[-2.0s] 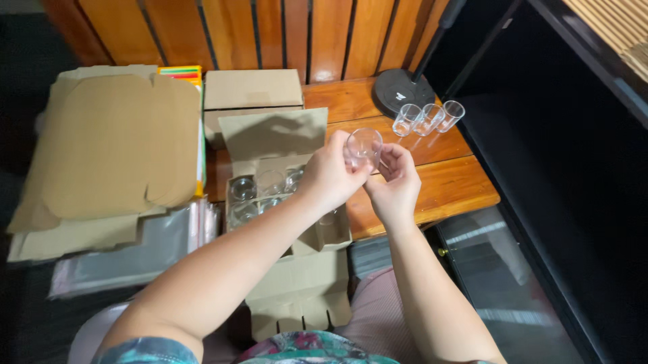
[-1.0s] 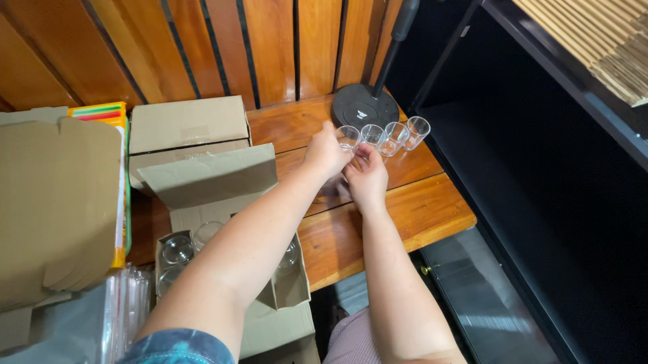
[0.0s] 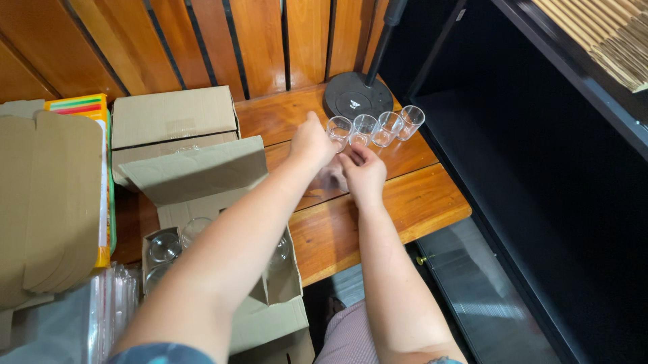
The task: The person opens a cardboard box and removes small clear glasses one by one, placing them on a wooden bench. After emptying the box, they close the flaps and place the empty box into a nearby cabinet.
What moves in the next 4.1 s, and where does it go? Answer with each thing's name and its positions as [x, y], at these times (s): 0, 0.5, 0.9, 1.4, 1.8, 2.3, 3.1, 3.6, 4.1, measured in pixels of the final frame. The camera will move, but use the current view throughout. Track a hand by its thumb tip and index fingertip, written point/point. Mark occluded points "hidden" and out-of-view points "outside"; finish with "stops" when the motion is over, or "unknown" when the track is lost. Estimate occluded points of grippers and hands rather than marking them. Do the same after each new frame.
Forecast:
left hand: [338, 148]/[318, 126] [255, 212]/[244, 194] [233, 278]/[226, 267] [256, 265]/[252, 244] [260, 266]/[253, 239] stops
right hand: [342, 154]/[354, 143] [331, 168]/[335, 162] [291, 208]/[296, 192] [270, 268]/[268, 232] [267, 267]/[277, 230] [270, 263]/[277, 229] stops

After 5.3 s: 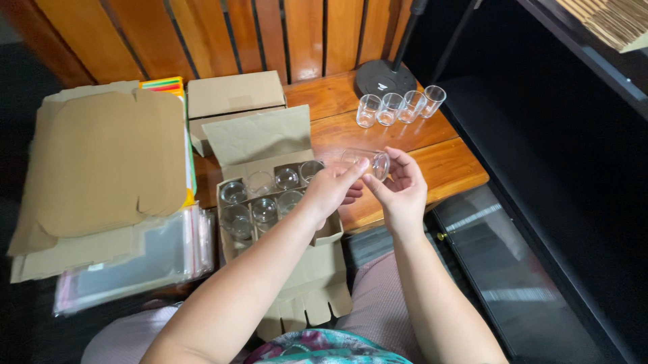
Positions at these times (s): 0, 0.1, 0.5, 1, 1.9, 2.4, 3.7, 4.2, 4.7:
small clear glass: [366, 164] [375, 159] [408, 145] [428, 137] [440, 124] [441, 123] [446, 118] stops
left hand: [367, 157]/[360, 173] [377, 150]/[368, 169] [417, 147]/[394, 150] [434, 151]/[422, 130] [444, 131]/[433, 116] [441, 150]/[429, 127] [295, 216]/[284, 192] [297, 218]/[283, 194] [296, 221]/[283, 196]
right hand: [361, 178]/[388, 151] [369, 173]/[398, 145] [397, 163]/[425, 141] [419, 150]/[444, 132] [432, 124]/[453, 117] [428, 128]/[454, 117] [301, 222]/[303, 190] stops

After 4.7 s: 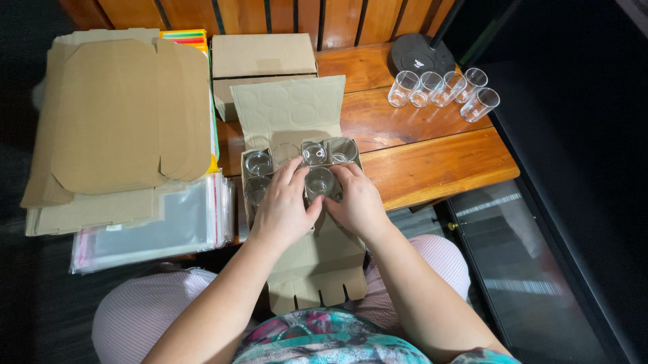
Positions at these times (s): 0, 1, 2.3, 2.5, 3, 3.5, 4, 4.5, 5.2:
small clear glass: [320, 183] [321, 182] [456, 106] [460, 102] [461, 101] [464, 101] [463, 102] stops
left hand: [319, 200]/[307, 172] [320, 197]/[308, 168] [459, 118]/[450, 94] [467, 113]/[457, 92] [468, 111]/[457, 93] [470, 113]/[458, 96] [459, 133]/[446, 119] [336, 150]/[330, 133] [287, 190]/[283, 173]
right hand: [323, 201]/[330, 171] [323, 200]/[332, 172] [450, 116]/[473, 100] [455, 113]/[475, 98] [458, 111]/[475, 101] [462, 114]/[476, 106] [454, 119]/[471, 116] [437, 120]/[449, 114] [299, 204]/[302, 174]

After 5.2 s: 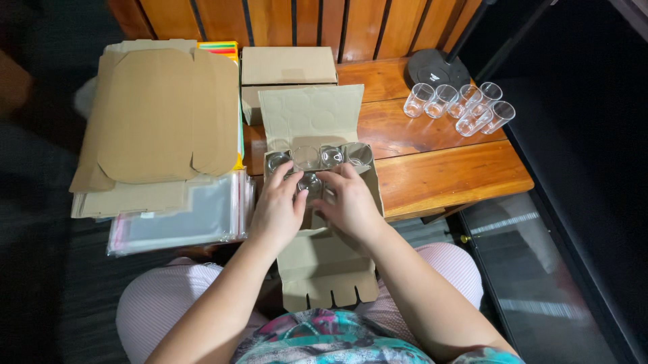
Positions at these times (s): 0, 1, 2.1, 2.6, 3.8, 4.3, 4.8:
small clear glass: [310, 186] [311, 185] [313, 185] [320, 179] [409, 131] [449, 117] [457, 115]
left hand: [304, 190]/[300, 174] [296, 188]/[301, 175] [297, 194]/[299, 177] [299, 183]/[308, 172] [419, 149]/[399, 118] [448, 128]/[443, 108] [454, 127]/[447, 109]
right hand: [314, 204]/[318, 175] [309, 202]/[318, 173] [310, 202]/[317, 173] [310, 198]/[325, 166] [408, 148]/[429, 128] [440, 129]/[461, 115] [450, 124]/[467, 117]

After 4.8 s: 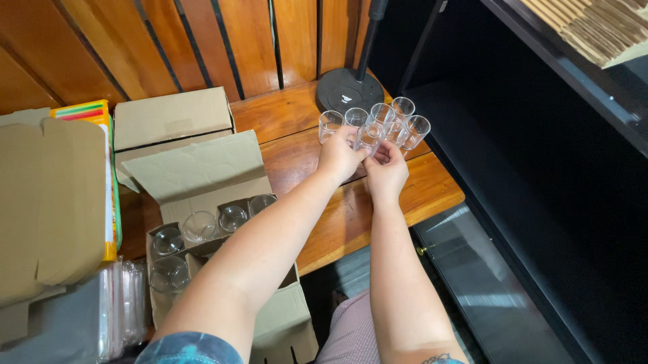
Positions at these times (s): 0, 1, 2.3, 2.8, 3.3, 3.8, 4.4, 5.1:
small clear glass: [262, 206] [262, 206] [262, 210] [265, 210] [264, 206] [274, 189] [322, 154] [342, 147]
left hand: [368, 152]/[358, 133] [361, 162]/[347, 146] [245, 224]/[241, 202] [249, 224]/[246, 202] [252, 224]/[250, 202] [261, 211]/[255, 179] [320, 171]/[316, 143] [341, 163]/[333, 141]
right hand: [363, 150]/[379, 139] [367, 159]/[374, 154] [279, 220]/[267, 194] [272, 226]/[269, 197] [268, 223]/[273, 190] [269, 214]/[283, 176] [315, 169]/[333, 151] [339, 160]/[355, 148]

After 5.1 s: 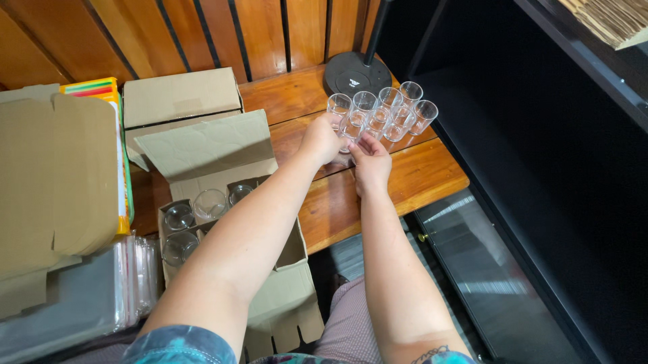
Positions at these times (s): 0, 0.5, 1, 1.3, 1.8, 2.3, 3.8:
left hand: [351, 146]/[342, 124] [351, 140]/[339, 124] [351, 138]/[339, 125] [342, 145]/[331, 128] [204, 187]/[190, 166] [227, 199]/[231, 179] [230, 211]/[230, 184]
right hand: [348, 143]/[364, 132] [367, 142]/[384, 141] [366, 140]/[381, 138] [376, 148]/[388, 142] [332, 149]/[337, 144] [259, 201]/[245, 184] [234, 209]/[241, 183]

